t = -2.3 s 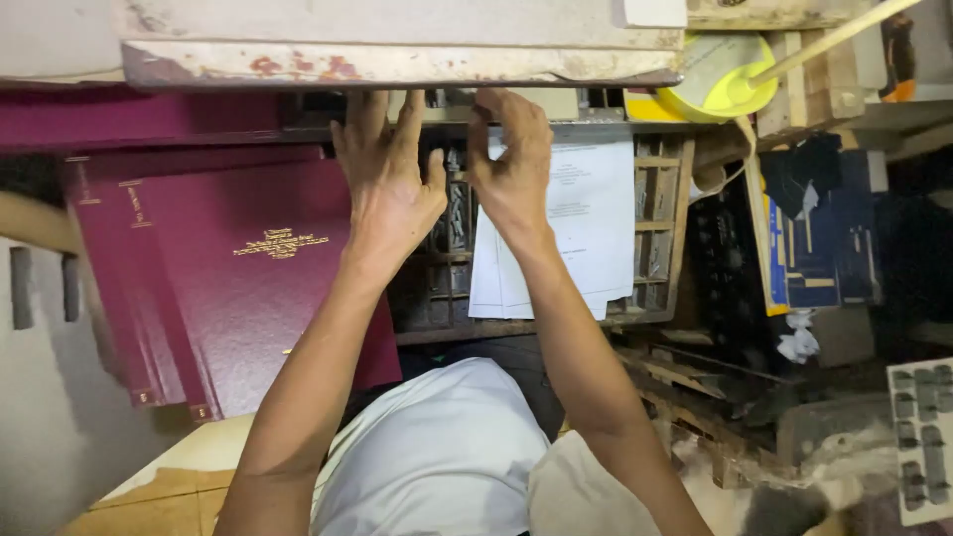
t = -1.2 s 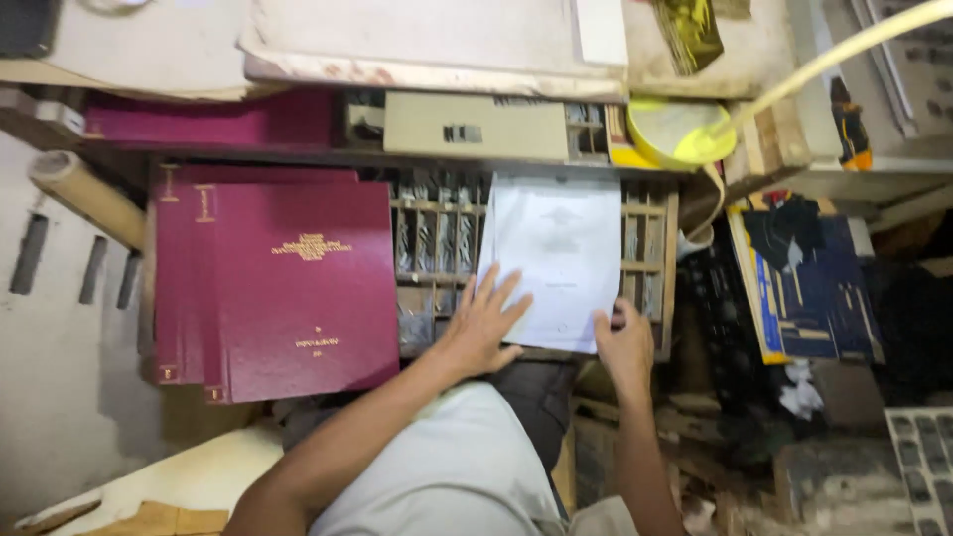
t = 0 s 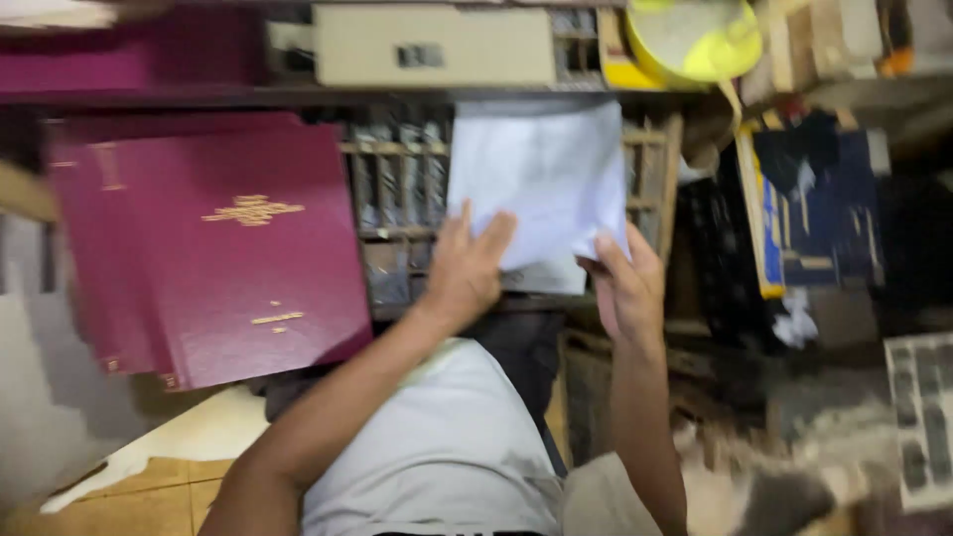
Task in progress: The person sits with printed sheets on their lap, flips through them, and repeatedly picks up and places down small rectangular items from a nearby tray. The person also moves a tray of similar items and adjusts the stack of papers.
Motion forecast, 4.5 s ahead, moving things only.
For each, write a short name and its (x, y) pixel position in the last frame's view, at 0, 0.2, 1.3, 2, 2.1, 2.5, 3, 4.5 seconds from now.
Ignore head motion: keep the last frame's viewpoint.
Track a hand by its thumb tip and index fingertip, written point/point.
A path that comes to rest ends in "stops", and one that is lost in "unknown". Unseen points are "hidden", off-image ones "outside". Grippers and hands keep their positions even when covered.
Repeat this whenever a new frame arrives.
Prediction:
top printed sheet: (539, 182) (543, 150) (514, 140) (510, 159) (496, 141) (490, 136) (505, 169) (521, 194)
second printed sheet: (539, 275) (539, 275) (539, 275) (518, 184) (509, 163) (504, 158) (510, 192) hidden
left hand: (492, 261)/(513, 222) (467, 211)/(486, 181) (441, 199)/(467, 188) (467, 250)/(476, 209) (445, 222)/(455, 201) (449, 205)/(454, 197) (463, 216)/(455, 195) (480, 286)/(488, 257)
right hand: (597, 236)/(602, 215) (611, 254)/(613, 242) (573, 277)/(585, 276) (529, 238)/(516, 227) (490, 278)/(490, 252) (572, 273)/(574, 271) (566, 278)/(576, 269) (573, 289)/(579, 269)

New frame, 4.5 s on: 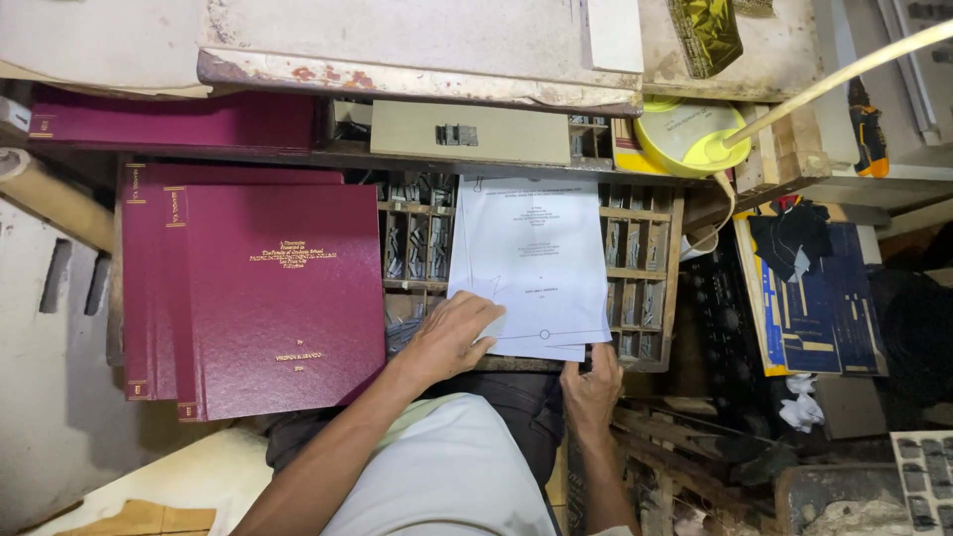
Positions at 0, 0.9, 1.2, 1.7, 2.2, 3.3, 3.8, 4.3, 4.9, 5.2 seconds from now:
striped row of metal type: hidden hidden hidden (519, 99) (519, 99) hidden hidden (521, 125) (525, 136) (521, 136)
left hand: (493, 340)/(503, 314) (492, 341)/(499, 333) (492, 344)/(498, 330) (485, 344)/(493, 327) (486, 344)/(494, 327) (483, 159)/(458, 112) (519, 169)/(467, 135) (516, 206)/(490, 136) (508, 204)/(487, 142) (494, 191)/(481, 131)
right hand: (580, 352)/(587, 334) (618, 358)/(620, 371) (617, 355)/(626, 375) (613, 356)/(623, 374) (613, 355)/(621, 374) (579, 173)/(577, 167) (553, 134)/(556, 127) (564, 149)/(553, 136) (564, 159)/(553, 130) (566, 160)/(554, 128)

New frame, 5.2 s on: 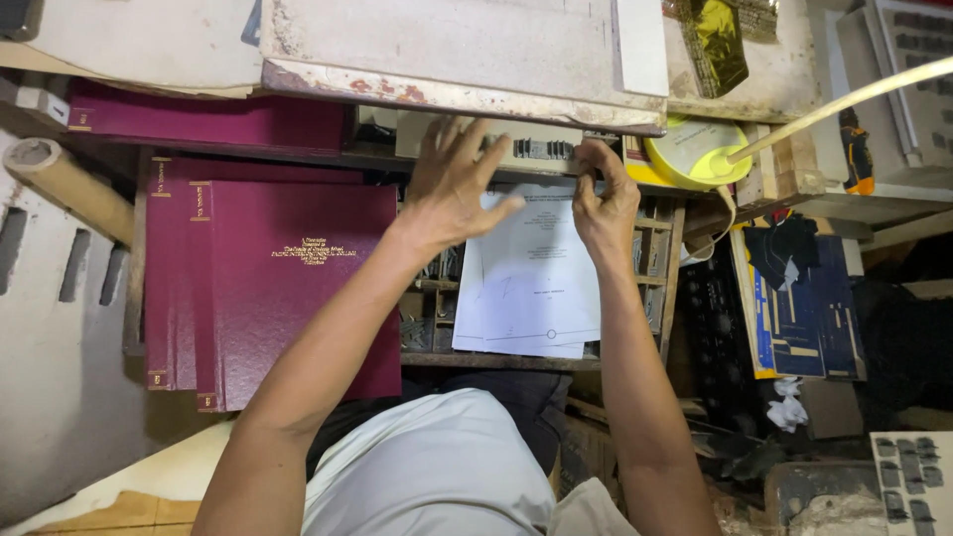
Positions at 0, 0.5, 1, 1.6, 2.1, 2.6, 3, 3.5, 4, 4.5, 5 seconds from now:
beige cardboard tray: (499, 144) (499, 144) (491, 139) (488, 139) (493, 161) (485, 164) (499, 165) (494, 158) (489, 162) (481, 168) (476, 168)
striped row of metal type: (543, 149) (544, 148) (544, 148) (542, 157) (546, 213) (531, 226) (517, 238) stops
dark block of metal type: hidden hidden hidden hidden (435, 130) (433, 145) (435, 150) (443, 198) (436, 209) (429, 215) (429, 215)
uneven row of metal type: hidden hidden hidden hidden (492, 129) (482, 149) (482, 149) (482, 149) (482, 149) (500, 141) (505, 149)
left hand: (515, 201)/(506, 143) (485, 144)/(466, 162) (403, 149)/(393, 134) (410, 165)/(399, 145) (412, 229)/(396, 204) (437, 223)/(439, 208) (450, 233)/(449, 210) (427, 228)/(455, 217) (400, 224)/(445, 211) (388, 223)/(441, 208) (407, 225)/(445, 215)
right hand: (585, 174)/(576, 143) (578, 269)/(577, 259) (605, 190)/(604, 175) (589, 168)/(598, 157) (602, 221)/(612, 209) (523, 186)/(522, 176) (419, 148)/(453, 152) (426, 191)/(462, 196) (413, 213)/(464, 204) (492, 138)/(525, 146) (496, 151)/(526, 143)

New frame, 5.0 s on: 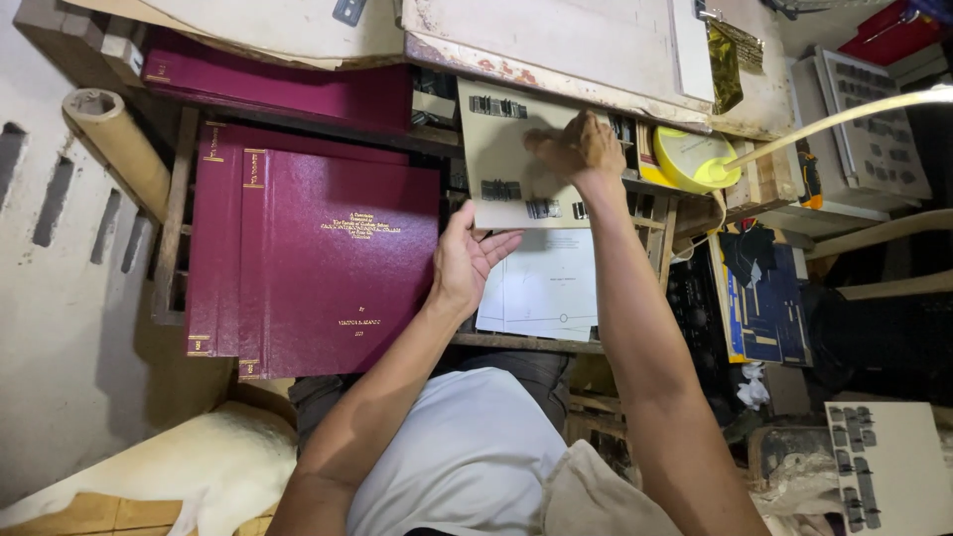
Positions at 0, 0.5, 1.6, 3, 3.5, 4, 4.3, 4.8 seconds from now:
uneven row of metal type: (551, 143) (550, 188) (559, 191) (559, 191) (559, 191) (559, 191) hidden hidden
short block of metal type: (589, 139) (589, 139) (599, 151) (596, 193) stops
long row of metal type: (497, 107) (497, 107) (497, 107) (497, 111) (500, 110) (503, 116) (509, 156) (513, 162)
left hand: (468, 203)/(496, 198) (477, 205)/(490, 197) (476, 211)/(478, 197) (490, 220)/(501, 207) (489, 220)/(497, 205) (491, 220)/(500, 204) (490, 216)/(493, 201) (485, 213)/(489, 200)
right hand: (536, 145)/(559, 141) (534, 190)/(570, 187) (588, 153)/(593, 152) (472, 103)/(514, 106) (472, 105)/(514, 109) (470, 116)/(521, 98) (503, 161)/(530, 150) (496, 170)/(534, 153)

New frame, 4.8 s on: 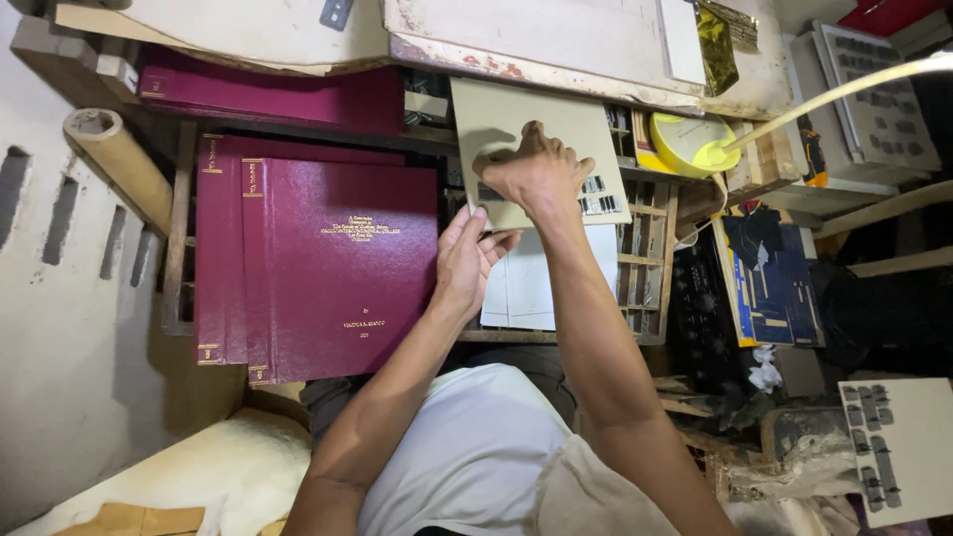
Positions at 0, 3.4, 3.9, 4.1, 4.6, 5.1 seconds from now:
beige cardboard tray: (539, 152) (514, 128) stops
striped row of metal type: (599, 204) (563, 153) (568, 139) (564, 144) stops
dark block of metal type: (491, 192) (460, 120) stops
short block of metal type: (593, 185) (564, 133) (570, 119) (566, 123) stops
long row of metal type: (506, 158) (475, 101) (480, 92) hidden hidden hidden
left hand: (481, 210)/(486, 197) (453, 152)/(447, 155) (456, 140)/(453, 150) (452, 145)/(452, 160) (548, 324)/(561, 276) (516, 317)/(534, 285)
right hand: (489, 167)/(527, 147) outside/(898, 309) (659, 219)/(656, 215) (636, 202)/(644, 205) (642, 209)/(654, 211) (643, 206)/(653, 203)

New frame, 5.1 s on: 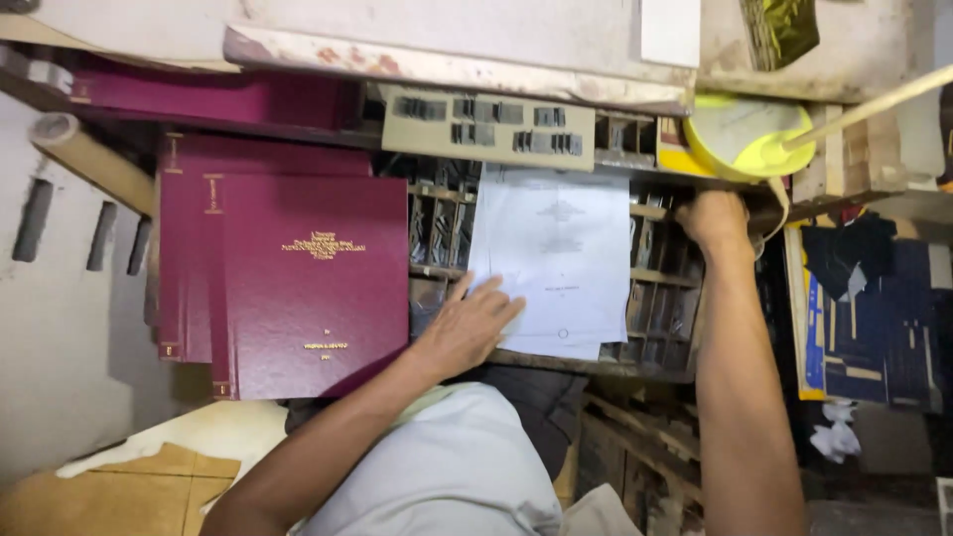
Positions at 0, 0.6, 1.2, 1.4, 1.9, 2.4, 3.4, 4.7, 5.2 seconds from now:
single metal type piece: hidden hidden (684, 224) (663, 261) (593, 280) (593, 299) (572, 319) (686, 204) hidden
left hand: (500, 337)/(522, 304) (409, 286)/(406, 262) (371, 281)/(362, 253) (369, 281)/(361, 252) (372, 279)/(364, 251) (375, 277)/(366, 252) (370, 282)/(362, 256) (375, 276)/(368, 251) (378, 275)/(371, 249)
right hand: (684, 213)/(701, 209) (681, 214)/(704, 209) (700, 215)/(702, 212) (672, 252)/(672, 243) (595, 290)/(612, 276) (594, 310)/(615, 296) (574, 333)/(575, 309) (683, 197)/(690, 197) (688, 195)/(696, 192)

